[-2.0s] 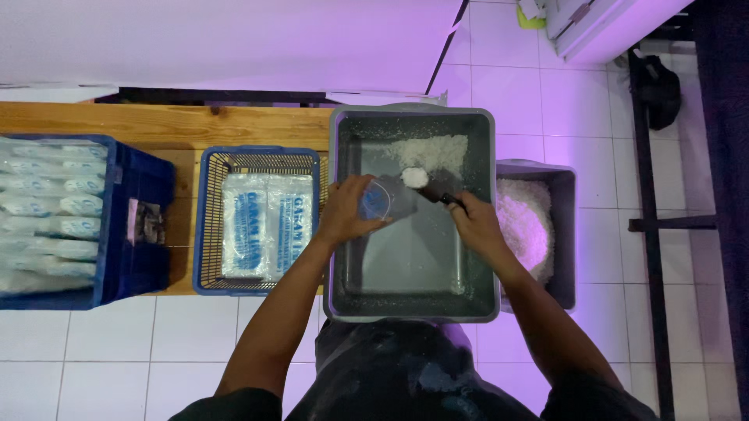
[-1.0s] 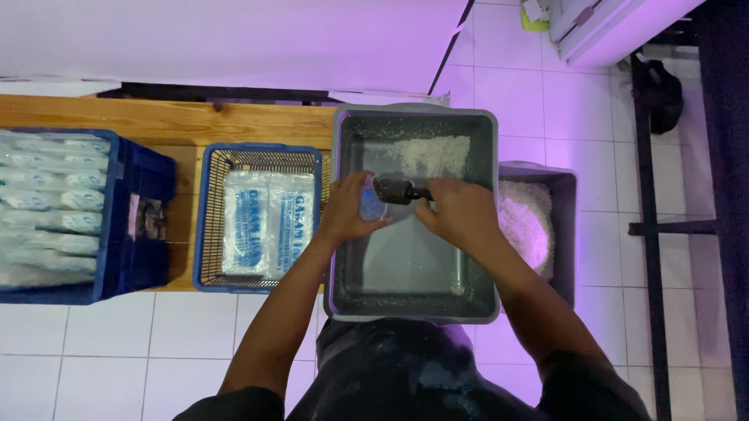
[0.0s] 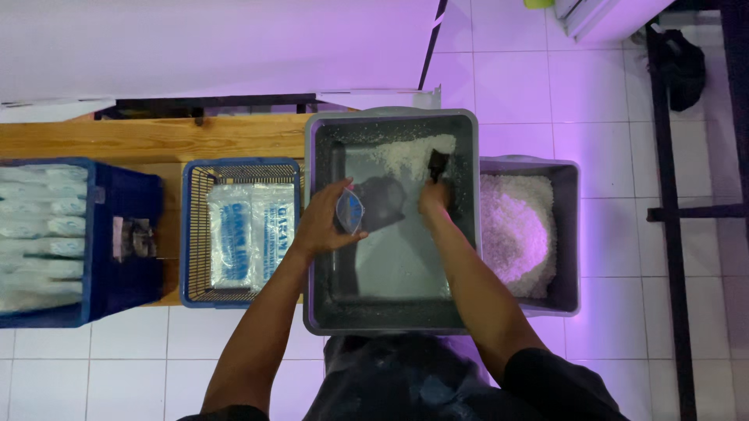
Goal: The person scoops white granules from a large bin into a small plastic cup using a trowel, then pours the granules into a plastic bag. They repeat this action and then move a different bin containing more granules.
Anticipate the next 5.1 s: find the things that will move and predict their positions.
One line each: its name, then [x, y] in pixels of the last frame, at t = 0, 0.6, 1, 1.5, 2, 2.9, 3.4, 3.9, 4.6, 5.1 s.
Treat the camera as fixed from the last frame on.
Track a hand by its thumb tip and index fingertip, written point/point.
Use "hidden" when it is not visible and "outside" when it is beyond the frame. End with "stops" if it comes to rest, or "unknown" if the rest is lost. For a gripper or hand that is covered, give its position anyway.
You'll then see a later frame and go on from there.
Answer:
small black scoop: [438, 165] [442, 169] [441, 180] [403, 198] [387, 198] [383, 180] [413, 162] [428, 171] [415, 189] [391, 191]
clear plastic bag with blue print: [349, 210] [350, 205] [359, 201] [377, 198] [379, 198] [361, 197] [358, 198] [361, 200] [372, 194] [370, 195]
left hand: [367, 241]/[352, 179] [368, 227]/[346, 183] [379, 223]/[354, 177] [399, 223]/[371, 166] [404, 223]/[374, 169] [385, 214]/[353, 169] [382, 216]/[351, 170] [385, 218]/[357, 175] [394, 219]/[365, 167] [394, 218]/[364, 168]
right hand: [427, 181]/[428, 186] [435, 190]/[432, 190] [447, 208]/[440, 207] [425, 214]/[433, 210] [411, 203]/[406, 192] [384, 209]/[391, 210] [397, 177]/[404, 188] [425, 198]/[430, 199] [443, 212]/[440, 197] [425, 203]/[425, 193]

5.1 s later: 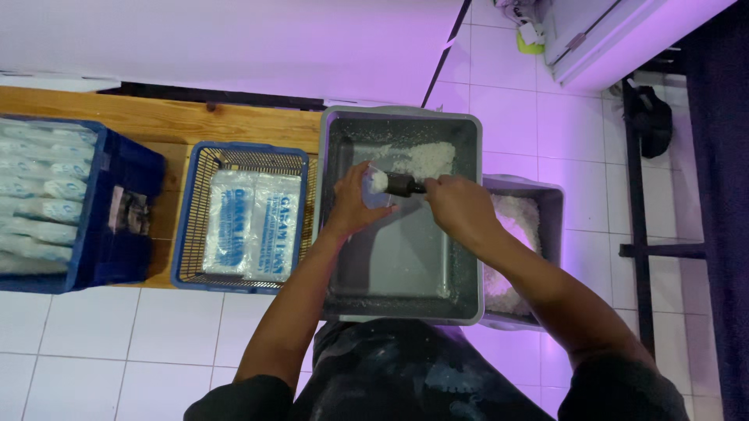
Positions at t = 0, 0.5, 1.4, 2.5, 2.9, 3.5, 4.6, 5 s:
small black scoop: [398, 184] [390, 188] [436, 195] [433, 182] [411, 198] [382, 201] [415, 233] [424, 197]
clear plastic bag with blue print: [374, 189] [377, 189] [366, 195] [373, 190] [375, 195] [373, 200] [361, 215] [362, 214]
left hand: [396, 213]/[372, 163] [398, 211]/[370, 162] [388, 215]/[358, 164] [391, 212]/[366, 164] [393, 216]/[375, 169] [390, 221]/[371, 173] [383, 229]/[355, 191] [386, 231]/[349, 184]
right hand: [430, 198]/[430, 189] [410, 191]/[410, 188] [432, 223]/[432, 224] [441, 211]/[436, 211] [441, 223]/[439, 214] [405, 210]/[402, 204] [417, 252]/[419, 261] [416, 218]/[412, 226]

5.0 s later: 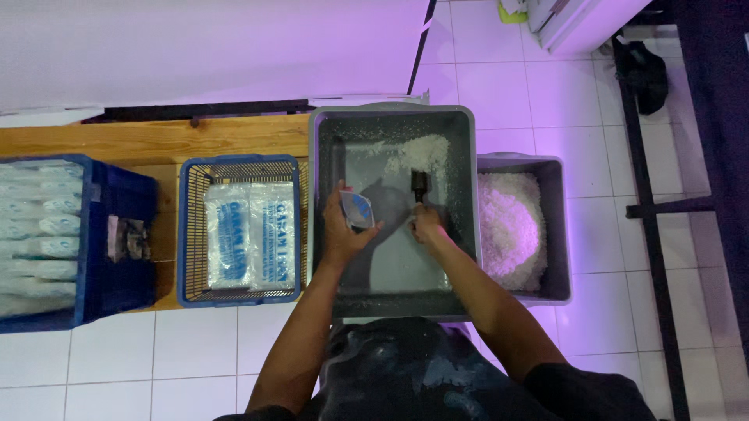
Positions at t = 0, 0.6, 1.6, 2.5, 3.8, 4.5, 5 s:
small black scoop: [419, 185] [426, 164] [433, 176] [382, 193] [438, 161] [443, 154] [427, 175]
clear plastic bag with blue print: [357, 210] [368, 209] [370, 194] stops
left hand: [383, 225]/[339, 183] [395, 228]/[353, 183] [390, 210]/[364, 170] [393, 211]/[360, 172] [390, 216]/[361, 178] [389, 214]/[360, 176] [387, 209]/[360, 172]
right hand: [414, 207]/[410, 215] [421, 182]/[414, 192] [455, 203]/[447, 212] [402, 200]/[418, 203] [432, 178]/[428, 181] [438, 181]/[431, 181] [446, 201]/[436, 204]

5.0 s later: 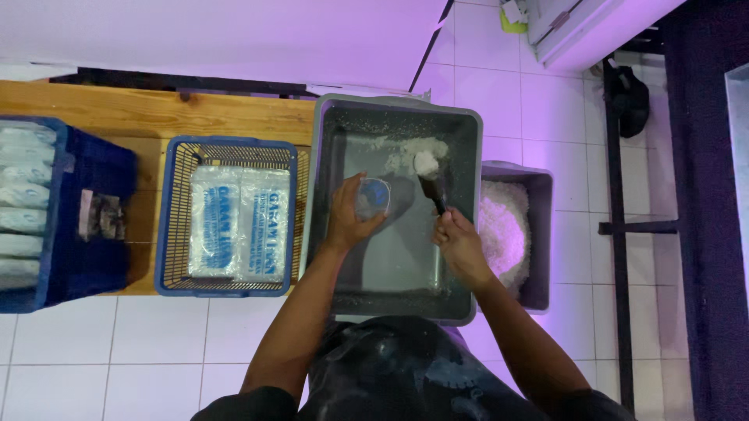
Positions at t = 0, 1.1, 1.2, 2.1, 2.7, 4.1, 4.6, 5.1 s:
small black scoop: [429, 182] [383, 195] [380, 197] [439, 183] [415, 153] [439, 156] [431, 158] [408, 172]
clear plastic bag with blue print: [372, 198] [369, 200] [369, 201] [371, 199] [370, 196] [346, 209] stops
left hand: [388, 213]/[363, 173] [391, 215]/[364, 174] [391, 215]/[364, 173] [384, 213]/[365, 173] [377, 215]/[361, 173] [362, 214]/[340, 196] [355, 217]/[336, 196] [356, 215]/[337, 194]
right hand: [446, 210]/[436, 212] [396, 197]/[415, 208] [392, 203]/[414, 214] [439, 207]/[441, 217] [416, 174]/[418, 179] [438, 175]/[439, 183] [433, 179]/[433, 185] [414, 198]/[416, 200]

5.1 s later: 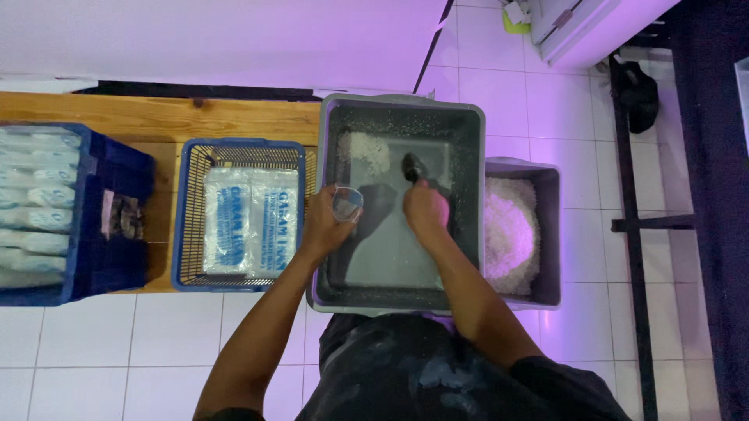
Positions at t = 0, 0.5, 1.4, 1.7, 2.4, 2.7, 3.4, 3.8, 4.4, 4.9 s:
small black scoop: [412, 170] [427, 176] [435, 165] [414, 161] [437, 216] [385, 169] [413, 166] [369, 149] [366, 149] [392, 165]
right hand: [418, 194]/[420, 197] [432, 198]/[432, 208] [431, 187]/[432, 192] [418, 180]/[422, 186] [429, 231]/[431, 245] [388, 186]/[394, 193] [426, 189]/[426, 190] [388, 170]/[389, 165] [389, 162]/[382, 160] [425, 163]/[415, 157]

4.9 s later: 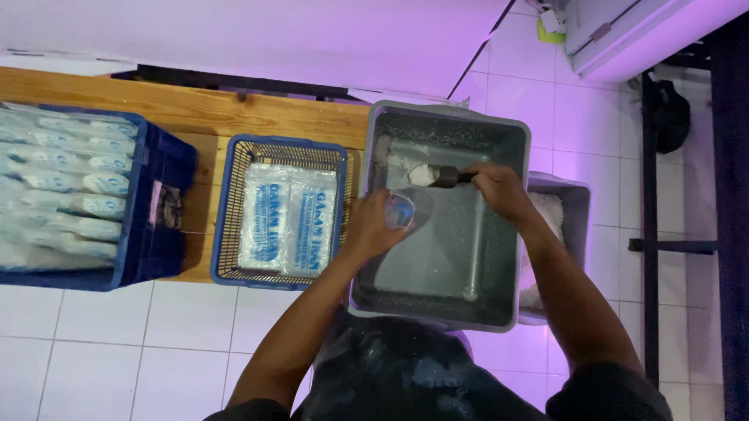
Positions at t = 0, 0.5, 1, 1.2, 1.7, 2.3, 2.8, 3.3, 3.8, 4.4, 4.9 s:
small black scoop: [440, 177] [423, 204] [435, 194] [456, 180] [405, 172] [391, 154] [404, 160] [442, 186] [411, 209] [395, 212] [447, 180]
right hand: [475, 177]/[464, 170] [448, 202]/[454, 196] [472, 210]/[468, 193] [476, 197]/[476, 189] [420, 184]/[409, 190] [396, 172]/[395, 172] [419, 178]/[414, 170] [475, 193]/[462, 187] [435, 209]/[442, 207] [401, 216]/[422, 216] [471, 198]/[472, 189]

